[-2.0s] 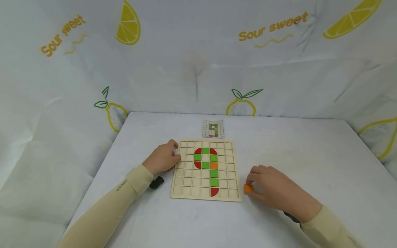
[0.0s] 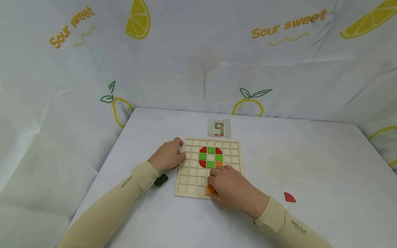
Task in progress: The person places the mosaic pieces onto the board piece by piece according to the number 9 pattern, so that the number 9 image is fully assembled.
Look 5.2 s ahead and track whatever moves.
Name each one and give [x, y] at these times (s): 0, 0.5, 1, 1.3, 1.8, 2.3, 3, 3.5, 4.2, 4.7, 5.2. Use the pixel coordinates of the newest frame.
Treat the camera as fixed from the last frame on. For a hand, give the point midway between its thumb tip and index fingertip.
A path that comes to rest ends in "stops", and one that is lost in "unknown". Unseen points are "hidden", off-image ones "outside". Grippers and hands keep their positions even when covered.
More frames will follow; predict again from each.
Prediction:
red quarter-circle mosaic tile: [289, 198] [289, 198] [289, 198] [289, 198] [289, 198] [289, 198] [289, 198] [289, 198] [281, 189] [273, 186] [273, 187]
right hand: [218, 193] [219, 192] [219, 192] [219, 192] [218, 192] [218, 192] [250, 196] [296, 211] [289, 197] [278, 191] [280, 193]

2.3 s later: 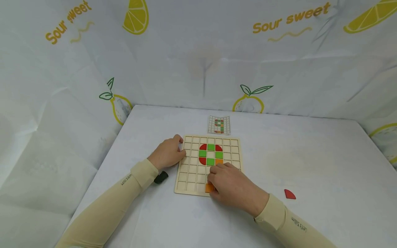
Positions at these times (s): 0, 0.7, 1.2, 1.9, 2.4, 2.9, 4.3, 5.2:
red quarter-circle mosaic tile: [290, 194] [290, 194] [290, 194] [281, 187] [273, 184] [274, 185] [210, 180] [200, 186]
right hand: [219, 190] [250, 193] [296, 209] [289, 195] [278, 189] [280, 191] [218, 184] [209, 189]

